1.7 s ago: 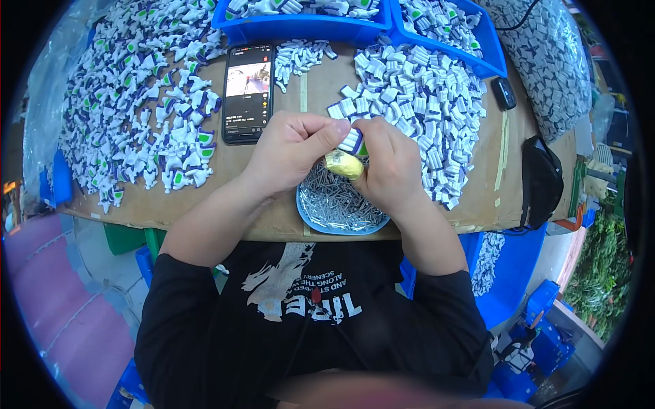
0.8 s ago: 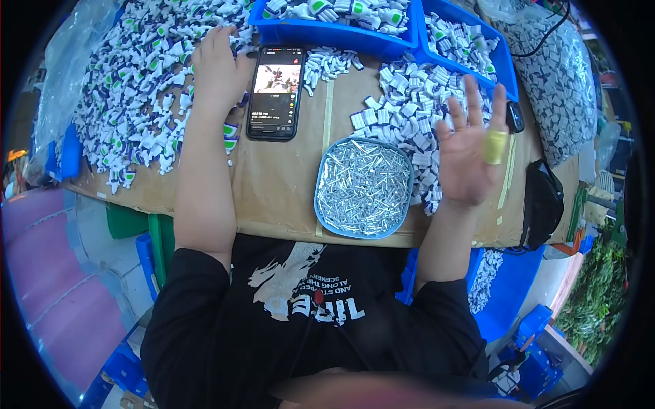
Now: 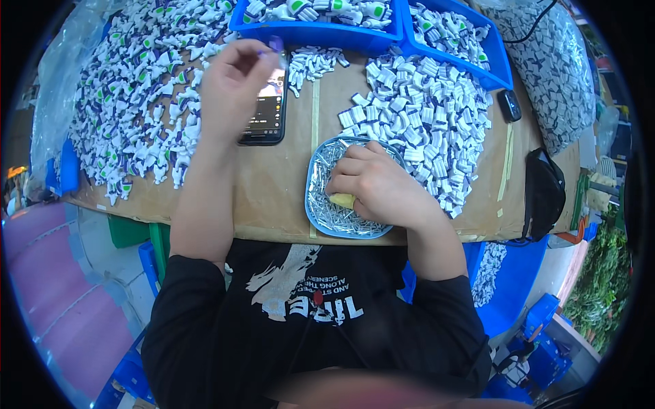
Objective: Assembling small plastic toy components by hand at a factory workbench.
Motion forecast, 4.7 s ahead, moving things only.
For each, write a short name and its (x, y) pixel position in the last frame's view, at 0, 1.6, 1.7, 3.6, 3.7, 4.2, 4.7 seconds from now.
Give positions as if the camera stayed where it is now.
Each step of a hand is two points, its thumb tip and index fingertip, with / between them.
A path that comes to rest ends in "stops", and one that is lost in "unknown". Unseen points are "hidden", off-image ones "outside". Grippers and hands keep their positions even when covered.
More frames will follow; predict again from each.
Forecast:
white toy body with green patch and purple trim: (276, 51) (352, 110) (353, 110) (411, 97) (409, 97) (364, 118) (360, 126)
left hand: (274, 59)/(269, 51) (347, 130)/(344, 117) (348, 131)/(344, 118) (309, 106)/(310, 95) (312, 108)/(313, 97) (345, 115)/(357, 111) (345, 126)/(356, 120)
right hand: (360, 197)/(338, 193) (358, 147)/(360, 125) (359, 145)/(362, 119) (395, 124)/(413, 80) (392, 125)/(409, 80) (363, 139)/(364, 107) (368, 146)/(365, 116)

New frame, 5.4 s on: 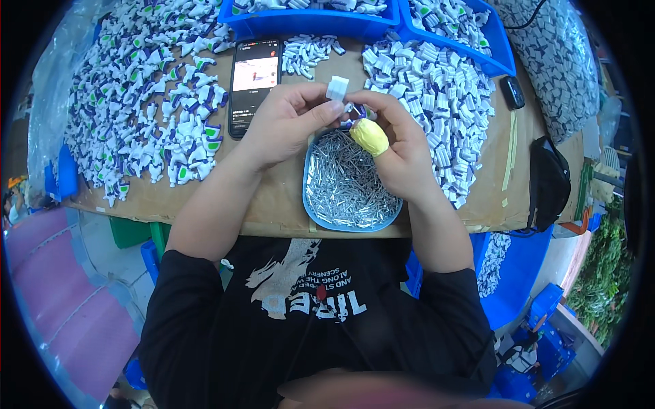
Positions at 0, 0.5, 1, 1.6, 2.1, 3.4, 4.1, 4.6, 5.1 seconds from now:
white toy body with green patch and purple trim: (354, 113) (359, 114) (358, 123) (355, 139) (365, 119) (360, 112) (367, 138) (451, 67) hidden
white ribbed plastic piece: (337, 89) (340, 108) (337, 124) (338, 138) (350, 120) (340, 109) (353, 133) (449, 46) hidden
left hand: (337, 107)/(350, 101) (336, 121)/(347, 130) (329, 141)/(341, 154) (329, 155)/(337, 165) (337, 132)/(353, 137) (334, 96)/(338, 112) (353, 119)/(362, 130) (238, 48)/(230, 43) (206, 57)/(199, 45)
right hand: (359, 131)/(351, 99) (365, 129)/(361, 97) (370, 141)/(354, 109) (363, 155)/(342, 115) (359, 141)/(347, 106) (357, 135)/(364, 100) (346, 146)/(360, 125) (462, 108)/(446, 68) (350, 193)/(329, 176)

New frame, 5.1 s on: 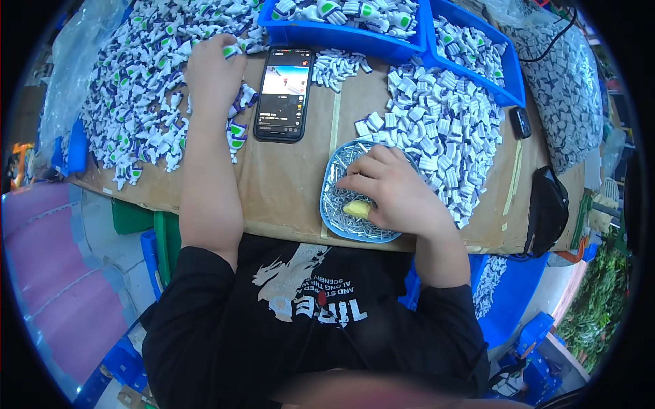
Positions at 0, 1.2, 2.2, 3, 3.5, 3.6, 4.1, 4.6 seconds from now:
white toy body with green patch and purple trim: (231, 50) (377, 118) (414, 111) (442, 111) (451, 111) (439, 120) (398, 123) (385, 131)
white ribbed plastic piece: hidden hidden hidden hidden (370, 127) (368, 119) (361, 108) (369, 124)
small metal pin: hidden (378, 142) hidden hidden (440, 120) (430, 137) (397, 141) hidden
left hand: (238, 57)/(232, 44) (373, 137)/(364, 117) (359, 123)/(361, 104) (332, 110)/(343, 105) (364, 137)/(368, 124) (369, 133)/(370, 123) (363, 115)/(368, 109) (368, 132)/(372, 118)
right hand: (363, 204)/(346, 186) (379, 158)/(388, 151) (400, 145)/(411, 98) (430, 140)/(448, 102) (428, 136)/(453, 98) (418, 141)/(447, 100) (389, 151)/(399, 107) (387, 148)/(377, 120)

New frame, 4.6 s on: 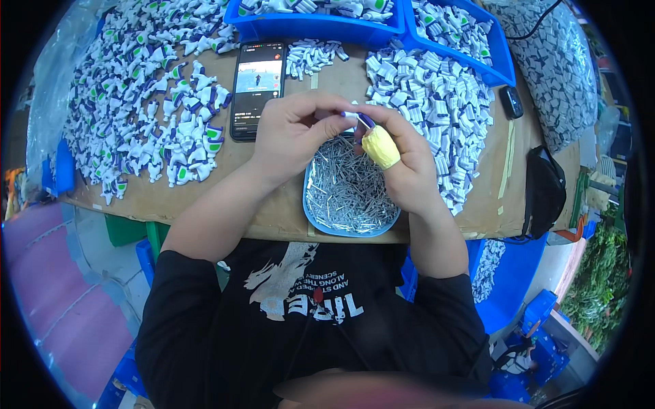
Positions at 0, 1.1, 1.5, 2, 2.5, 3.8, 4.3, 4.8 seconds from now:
white toy body with green patch and purple trim: (365, 121) (376, 111) (380, 111) (372, 117) (368, 123) (372, 129) (372, 163) (378, 157)
white ribbed plastic piece: (348, 115) (348, 99) (356, 113) (349, 108) (355, 118) (356, 124) (355, 163) (361, 157)
left hand: (348, 124)/(351, 108) (342, 110)/(346, 87) (350, 123)/(357, 105) (346, 115)/(353, 97) (346, 122)/(357, 105) (348, 114)/(362, 121) (348, 143)/(374, 165) (359, 136)/(358, 165)
right hand: (369, 139)/(357, 110) (372, 125)/(374, 96) (377, 125)/(375, 100) (378, 127)/(368, 112) (370, 129)/(368, 116) (353, 145)/(360, 111) (352, 192)/(359, 144) (347, 192)/(359, 137)

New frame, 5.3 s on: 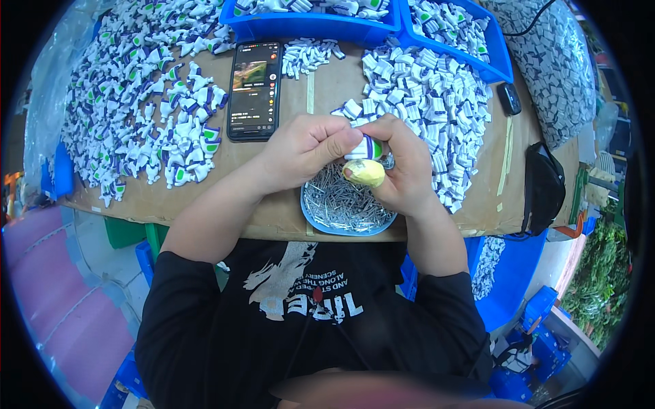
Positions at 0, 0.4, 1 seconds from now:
left hand: (358, 137)/(350, 155) (342, 121)/(326, 125) (220, 59)/(209, 42)
right hand: (340, 175)/(358, 132) (347, 168)/(351, 137) (369, 175)/(359, 144)

